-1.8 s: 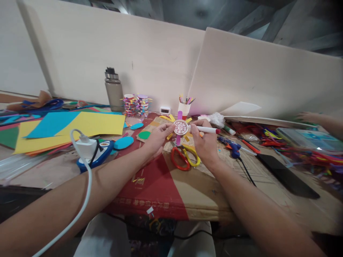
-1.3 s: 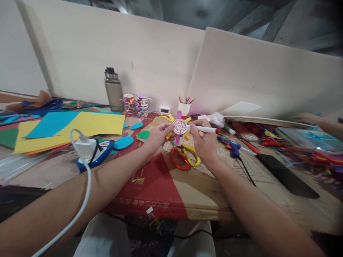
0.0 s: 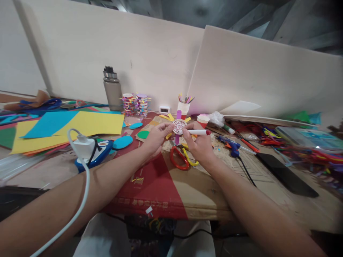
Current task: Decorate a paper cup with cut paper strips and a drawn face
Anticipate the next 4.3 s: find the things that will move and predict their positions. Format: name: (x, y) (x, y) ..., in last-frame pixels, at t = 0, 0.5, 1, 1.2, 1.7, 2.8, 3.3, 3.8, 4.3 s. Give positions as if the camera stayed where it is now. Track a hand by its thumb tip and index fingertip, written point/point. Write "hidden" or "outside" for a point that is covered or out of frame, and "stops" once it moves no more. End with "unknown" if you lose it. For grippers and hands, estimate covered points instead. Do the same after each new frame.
paper watch with drawn round face and purple strap: (178, 127) (178, 125) (174, 124) (174, 124) (168, 124) (174, 128) (177, 128) (176, 127) (174, 125)
white marker with red end: (197, 132) (204, 130) (202, 128) (198, 129) (190, 134) hidden hidden hidden hidden
left hand: (178, 125)/(174, 130) (175, 123)/(175, 126) (173, 122)/(171, 124) (172, 122)/(170, 124) (167, 121)/(164, 123) (172, 124)/(168, 125) (179, 134)/(173, 127) (179, 134)/(173, 125) (176, 131)/(172, 122)
right hand: (184, 130)/(184, 132) (188, 126)/(188, 128) (192, 123)/(190, 120) (188, 126)/(188, 121) (183, 135)/(186, 127) (179, 129)/(177, 133) (181, 129)/(182, 136) (180, 130)/(180, 136) (179, 128)/(178, 132)

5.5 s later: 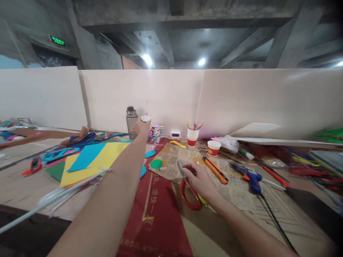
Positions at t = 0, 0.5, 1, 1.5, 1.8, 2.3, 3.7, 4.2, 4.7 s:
scissors with red and yellow handles: (192, 191) (192, 191) (192, 191) (192, 191) (192, 191) (192, 191) (193, 179) (217, 182) (228, 199)
left hand: (149, 121)/(144, 120) (147, 123)/(142, 123) (148, 126)/(143, 125) (149, 126)/(142, 125) (147, 125)/(141, 123) (150, 124)/(149, 121) (169, 145)/(171, 144) (166, 140)/(166, 138) (175, 157)/(169, 156)
right hand: (184, 169)/(181, 170) (183, 174)/(181, 174) (182, 178)/(179, 175) (181, 178)/(178, 175) (181, 178)/(178, 175) (183, 175)/(181, 173) (193, 177)/(194, 167) (219, 180)/(219, 170) (228, 196)/(229, 187)

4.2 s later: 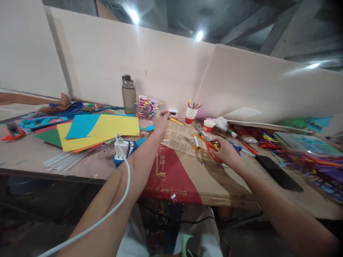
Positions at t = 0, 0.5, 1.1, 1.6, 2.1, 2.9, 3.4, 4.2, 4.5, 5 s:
white marker with red end: (196, 142) (196, 142) (193, 136) (191, 130) (191, 130) (189, 130) (192, 129) (193, 128) stops
scissors with red and yellow handles: (212, 148) (219, 160) (227, 163) stops
left hand: (168, 114)/(169, 112) (176, 130)/(172, 128) (181, 128)/(179, 127) (182, 129)/(181, 127) (183, 128)/(181, 126) (185, 132)/(185, 129) (187, 129)/(186, 127) (188, 130)/(187, 126) (188, 130)/(187, 126) (190, 124)/(187, 122)
right hand: (211, 149)/(211, 142) (217, 160)/(217, 154) (192, 143)/(193, 143) (196, 134)/(191, 135) (196, 134)/(190, 133) (195, 132)/(190, 133) (196, 130)/(191, 129) (196, 130)/(192, 128) (197, 130)/(191, 129) (198, 128)/(194, 127)

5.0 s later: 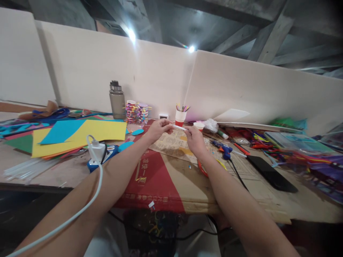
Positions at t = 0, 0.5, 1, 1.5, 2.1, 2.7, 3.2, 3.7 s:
left hand: (175, 126)/(173, 124) (174, 126)/(174, 124) (174, 125)/(173, 124) (174, 127)/(173, 124) (174, 130)/(174, 125) (175, 129)/(174, 124) (180, 137)/(179, 135) (180, 140)/(178, 141)
right hand: (185, 130)/(181, 129) (185, 130)/(181, 127) (185, 130)/(181, 128) (184, 130)/(181, 129) (185, 130)/(180, 129) (184, 132)/(180, 131) (176, 140)/(175, 143) (177, 134)/(176, 134)

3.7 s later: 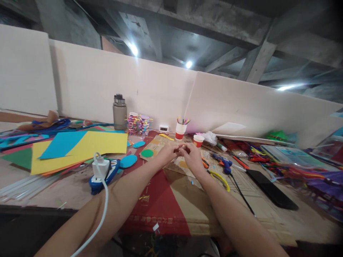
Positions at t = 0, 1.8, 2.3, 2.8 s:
left hand: (183, 154)/(181, 155) (194, 169)/(189, 170) stops
right hand: (180, 148)/(179, 148) (185, 115)/(186, 115) unknown

